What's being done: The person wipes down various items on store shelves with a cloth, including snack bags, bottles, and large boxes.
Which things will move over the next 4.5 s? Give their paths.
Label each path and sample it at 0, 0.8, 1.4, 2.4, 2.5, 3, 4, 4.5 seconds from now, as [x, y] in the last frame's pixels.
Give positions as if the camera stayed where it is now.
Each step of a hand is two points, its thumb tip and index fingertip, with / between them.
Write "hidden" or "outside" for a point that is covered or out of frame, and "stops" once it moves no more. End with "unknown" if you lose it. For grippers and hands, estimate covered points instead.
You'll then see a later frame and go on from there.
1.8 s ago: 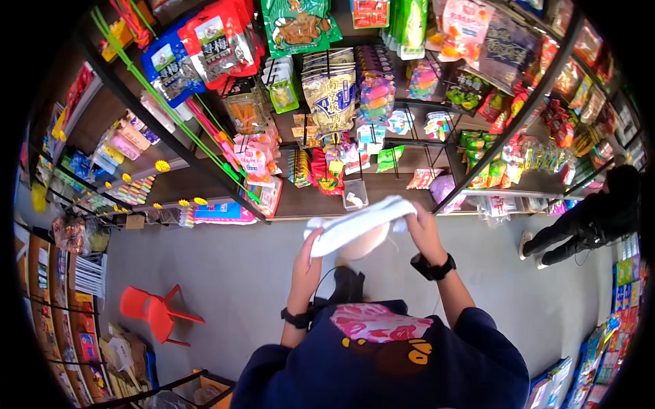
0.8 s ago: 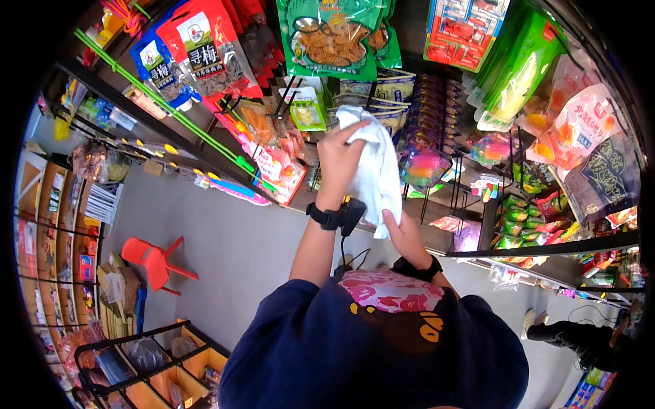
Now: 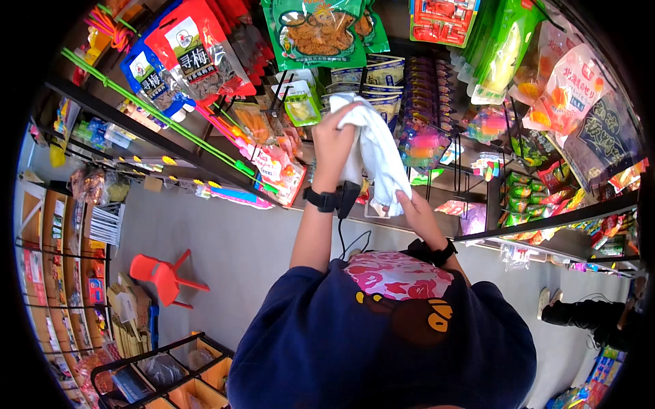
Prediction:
white cloth with gray stripe: [375, 151] [379, 199] [405, 134] [418, 127] [418, 128] [430, 159] [347, 242] [337, 259]
purple rainbow candy bag: [485, 124] [485, 124] [485, 124] [485, 124] [485, 124] [485, 124] [485, 124] [486, 144]
left hand: [349, 119]/[355, 100] [348, 199]/[353, 180] [383, 163]/[384, 125] [443, 158]/[457, 133] [444, 158]/[458, 133] [422, 205]/[441, 185] [341, 246]/[349, 227] [331, 263]/[338, 242]
right hand: [397, 191]/[392, 187] [419, 191]/[414, 173] [455, 151]/[467, 130] [421, 123]/[430, 102] [421, 124]/[430, 103] [439, 160]/[471, 145] [498, 149]/[513, 135] [503, 139]/[510, 129]

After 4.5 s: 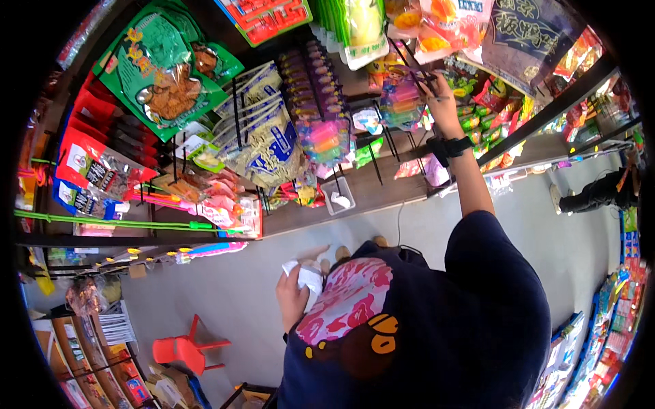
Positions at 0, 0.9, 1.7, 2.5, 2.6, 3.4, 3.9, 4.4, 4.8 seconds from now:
white cloth with gray stripe: [307, 278] [315, 275] [287, 254] [288, 253] [288, 256] [294, 308] [253, 316] [238, 329] [196, 321]
purple rainbow candy bag: [402, 100] [338, 179] [313, 159] [316, 157] [324, 154] [328, 133] [336, 131] [359, 120] hidden
left hand: [304, 283]/[300, 262] [309, 283]/[310, 265] [282, 262]/[284, 245] [283, 259]/[283, 242] [283, 259]/[283, 241] [300, 318]/[291, 306] [256, 322]/[248, 315] [238, 332]/[231, 326] [200, 327]/[192, 321]
right hand: [419, 85]/[423, 72] [356, 145]/[360, 136] [356, 124]/[361, 119] [341, 115]/[349, 105] [344, 112]/[353, 100] [358, 102]/[368, 96] [368, 95]/[381, 91] [329, 163]/[343, 158] [264, 236]/[269, 231]

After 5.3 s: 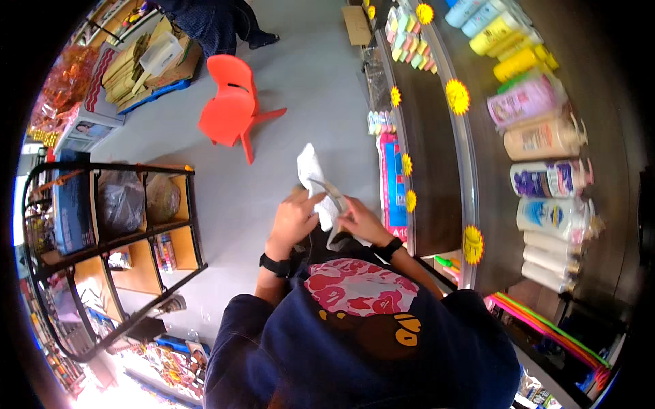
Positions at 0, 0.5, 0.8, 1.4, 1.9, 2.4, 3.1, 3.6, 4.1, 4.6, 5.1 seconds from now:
white cloth with gray stripe: [319, 189] [324, 115] [347, 96] [437, 28] [444, 46] [446, 75] [500, 9] [497, 17] [456, 27] [473, 94] [467, 151]
left hand: [317, 208]/[325, 192] [311, 115]/[319, 106] [324, 80]/[331, 74] [406, 24]/[423, 10] [418, 54]/[442, 52] [411, 65]/[442, 71] [495, 12]/outside [489, 9]/[496, 9] [450, 22]/[461, 22] [435, 69]/[464, 66] [446, 157]/[459, 157]
right hand: [341, 217]/[343, 197] [343, 129]/[344, 122] [377, 103]/[381, 93] [445, 51]/[459, 42] [425, 51]/[443, 51] [415, 75]/[437, 76] [501, 14]/[517, 19] [503, 27]/[505, 21] [454, 31]/[463, 32] [461, 127]/[494, 127] [459, 171]/[479, 174]

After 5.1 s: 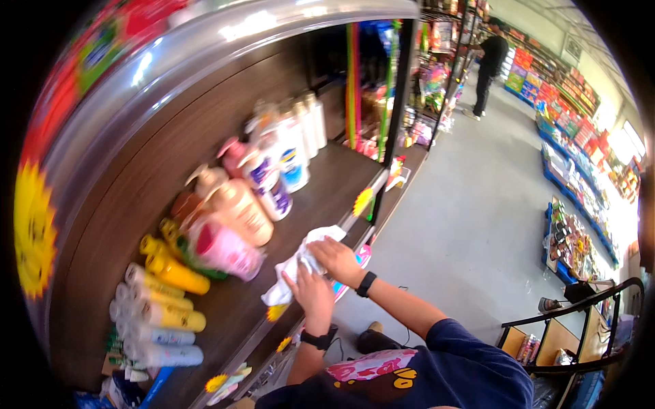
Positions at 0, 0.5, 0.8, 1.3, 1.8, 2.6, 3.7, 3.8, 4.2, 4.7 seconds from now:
white cloth with gray stripe: [302, 266] [401, 215] [460, 189] [471, 158] [462, 88] [447, 62] [449, 78] [450, 79] [450, 88] [448, 99]
left hand: [322, 276]/[311, 268] [391, 226]/[391, 215] [440, 180]/[444, 179] [465, 139]/[465, 141] [456, 86]/[459, 81] [454, 71]/[444, 63] [455, 93]/[452, 90] [455, 95]/[453, 92] [452, 104]/[450, 102] [450, 112]/[449, 112]
right hand: [322, 259]/[312, 243] [418, 185]/[414, 181] [473, 182]/[473, 184] [483, 168]/[483, 172] [470, 92]/[469, 90] [449, 60]/[445, 54] [448, 55]/[449, 54] [448, 57]/[451, 56] [446, 69]/[448, 66] [441, 81]/[444, 80]

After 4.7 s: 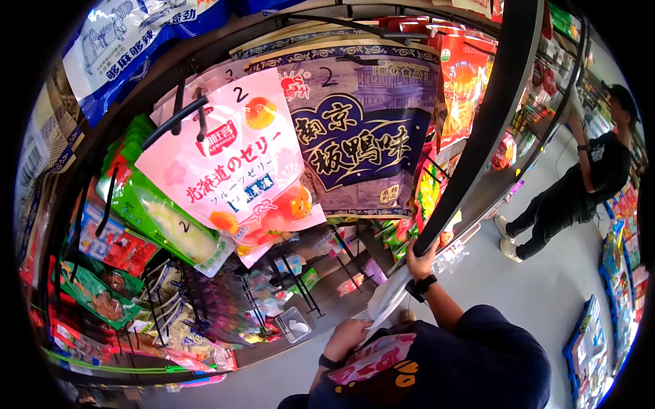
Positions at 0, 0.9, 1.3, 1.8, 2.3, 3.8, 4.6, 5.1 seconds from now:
white cloth with gray stripe: [389, 297] [376, 320] [303, 295] [292, 288] [299, 292] [306, 309] [325, 299] [322, 336]
left hand: [365, 328]/[371, 321] [345, 323]/[342, 307] [305, 337]/[265, 329] [282, 281]/[271, 276] [282, 282]/[271, 285] [291, 295]/[289, 289] [296, 295]/[275, 281] [331, 313]/[314, 305]
right hand: [409, 237]/[423, 232] [396, 308]/[387, 302] [382, 275]/[364, 256] [286, 282]/[267, 258] [298, 282]/[279, 258] [312, 301]/[297, 281] [359, 287]/[344, 272] [373, 346]/[358, 349]

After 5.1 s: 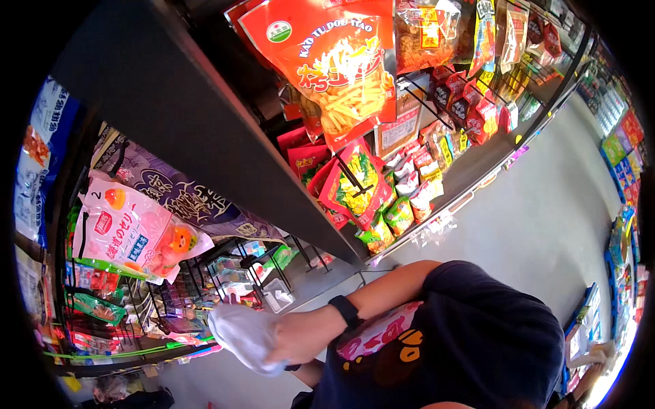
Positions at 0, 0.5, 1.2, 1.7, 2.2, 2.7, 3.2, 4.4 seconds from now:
white cloth with gray stripe: [247, 335] [359, 283] [332, 299] [290, 249] [313, 243] [340, 260] [361, 286] [297, 330]
left hand: [263, 311]/[252, 302] [358, 262]/[355, 248] [336, 297]/[327, 269] [324, 233]/[309, 211] [347, 230]/[335, 208] [354, 259]/[349, 246] [357, 278]/[357, 289] [279, 329]/[281, 320]
right hand: [281, 352]/[268, 353] [374, 290]/[359, 282] [354, 281]/[335, 269] [318, 260]/[306, 246] [323, 246]/[338, 201] [353, 258]/[351, 234] [368, 304]/[374, 293] [338, 324]/[332, 318]

